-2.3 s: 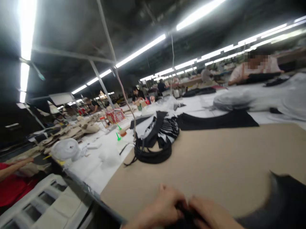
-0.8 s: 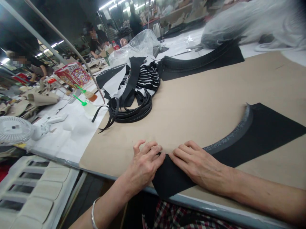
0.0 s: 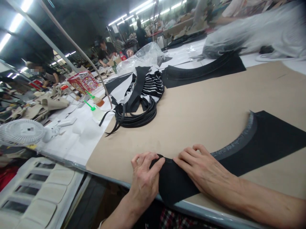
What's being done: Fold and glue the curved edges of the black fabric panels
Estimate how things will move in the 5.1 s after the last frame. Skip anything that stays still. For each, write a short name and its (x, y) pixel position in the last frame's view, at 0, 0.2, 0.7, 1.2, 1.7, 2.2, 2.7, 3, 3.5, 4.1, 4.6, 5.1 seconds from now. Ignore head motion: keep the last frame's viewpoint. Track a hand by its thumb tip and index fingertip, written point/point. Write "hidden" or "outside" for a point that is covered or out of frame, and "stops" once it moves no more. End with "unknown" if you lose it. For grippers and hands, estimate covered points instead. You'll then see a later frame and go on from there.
black curved fabric panel: (237, 162) (231, 162) (224, 162) (224, 163) (226, 161) (219, 162) (216, 163) (216, 161) (216, 161) (217, 161) (215, 161) (213, 162)
left hand: (156, 165)/(167, 160) (157, 170)/(165, 163) (158, 172)/(164, 162) (158, 171)/(164, 161) (158, 170)/(165, 162) (156, 170)/(163, 161) (155, 173)/(162, 164) (154, 172)/(161, 164) (153, 171)/(161, 164) (153, 174)/(161, 164) stops
right hand: (183, 166)/(177, 166) (175, 165)/(170, 164) (174, 158)/(162, 157) (185, 167)/(162, 157) (175, 159)/(163, 158) (173, 163)/(159, 159) (171, 163)/(159, 160) (172, 163)/(156, 159) (171, 162)/(156, 159) (169, 162)/(154, 160) (171, 165)/(155, 159) (168, 163)/(154, 160)

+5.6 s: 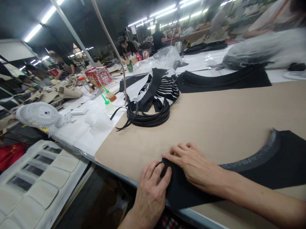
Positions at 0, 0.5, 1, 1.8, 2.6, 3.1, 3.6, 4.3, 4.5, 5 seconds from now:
black curved fabric panel: (246, 176) (252, 177) (254, 180) (257, 183) (253, 186) (247, 184) (252, 184) (252, 186) (250, 186) (255, 188)
left hand: (163, 179)/(172, 168) (159, 178)/(171, 170) (170, 170)/(179, 160) (182, 183)/(175, 177) (182, 183)/(178, 179) (182, 188)/(181, 184) (186, 190)/(183, 189) (186, 193)/(183, 192) (185, 193)/(184, 191) (188, 192)/(182, 188)
right hand: (181, 161)/(167, 158) (189, 173)/(183, 166) (188, 173)/(185, 169) (192, 179)/(187, 178) (188, 174)/(186, 183) (189, 178)/(188, 189) (191, 182)/(193, 191) (196, 181)/(194, 194) (195, 181)/(194, 195) (193, 183)/(194, 193)

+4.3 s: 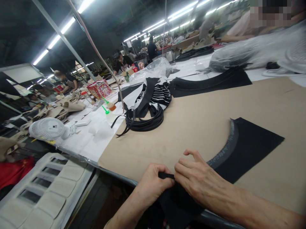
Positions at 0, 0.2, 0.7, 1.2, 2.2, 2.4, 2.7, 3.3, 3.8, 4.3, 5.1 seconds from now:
black curved fabric panel: (223, 170) (222, 171) (225, 171) (226, 170) (221, 172) (220, 170) (219, 170) (219, 169) (218, 169) (217, 171) (218, 162)
left hand: (174, 184)/(173, 183) (173, 184)/(173, 182) (175, 183)/(172, 181) (173, 185)/(172, 183) (162, 174)/(165, 164) (159, 171)/(169, 163) (161, 171)/(170, 168) (162, 172)/(172, 169) (163, 183)/(169, 170) (155, 179)/(162, 166) (162, 163)/(166, 154)
right hand: (181, 172)/(181, 184) (180, 172)/(180, 184) (179, 174)/(181, 182) (184, 178)/(186, 186) (179, 178)/(173, 175) (179, 178)/(173, 172) (177, 175)/(171, 171) (177, 174)/(172, 174) (180, 177)/(171, 176) (182, 177)/(169, 175) (184, 168)/(179, 161)

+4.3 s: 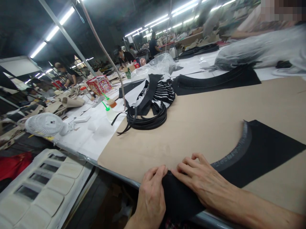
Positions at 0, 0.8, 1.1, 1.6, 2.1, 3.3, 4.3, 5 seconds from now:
black curved fabric panel: (229, 175) (229, 165) (216, 174) (210, 182) (208, 184) (218, 191) (220, 195) (225, 194)
left hand: (159, 181)/(167, 167) (166, 164)/(171, 154) (173, 166)/(180, 163) (175, 170)/(182, 166) (177, 169)/(187, 169) (178, 175)/(188, 166) (181, 175)/(188, 169) (193, 176)/(209, 177)
right hand: (188, 180)/(174, 177) (191, 170)/(185, 162) (189, 168)/(186, 162) (195, 170)/(191, 165) (196, 169)/(191, 170) (201, 177)/(198, 175) (207, 179)/(200, 174) (217, 177)/(214, 182)

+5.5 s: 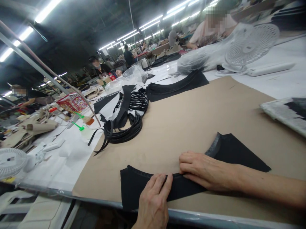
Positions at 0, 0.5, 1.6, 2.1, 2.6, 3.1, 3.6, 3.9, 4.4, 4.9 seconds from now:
black curved fabric panel: (189, 186) (190, 186) (187, 193) (192, 194) (195, 194) (205, 195) (191, 193) (194, 193) stops
left hand: (162, 189)/(173, 174) (161, 187)/(175, 177) (158, 182)/(169, 176) (177, 181)/(190, 181) (180, 195)/(188, 179) (192, 181)/(202, 173) (196, 185)/(205, 175) (199, 187)/(209, 175) (197, 186)/(208, 171) (198, 191)/(208, 176)
right hand: (186, 175)/(188, 181) (188, 175)/(192, 181) (194, 180)/(190, 179) (198, 181)/(196, 185) (203, 179)/(201, 177) (212, 180)/(207, 177) (219, 176)/(217, 178) (223, 174)/(224, 178) (227, 173)/(229, 179) (227, 174)/(231, 180)

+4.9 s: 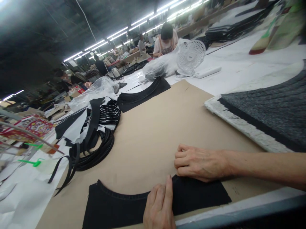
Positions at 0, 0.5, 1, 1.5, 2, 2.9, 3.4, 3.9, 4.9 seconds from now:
black curved fabric panel: (158, 205) (158, 205) (153, 206) (152, 205) (154, 204) (159, 200) (161, 197) (162, 196) (157, 204)
left hand: (164, 200)/(171, 180) (166, 187)/(173, 174) (171, 189)/(177, 172) (171, 188)/(180, 171) (174, 183)/(180, 167) (178, 180)/(187, 166) (182, 180)/(190, 160) (184, 177)/(192, 160) (184, 189)/(189, 174)
right hand: (183, 174)/(186, 178) (183, 174)/(185, 177) (185, 173)/(186, 170) (188, 169)/(187, 172) (192, 168)/(188, 172) (198, 159)/(194, 164) (202, 158)/(195, 161) (210, 154)/(193, 156) (204, 166)/(184, 162)

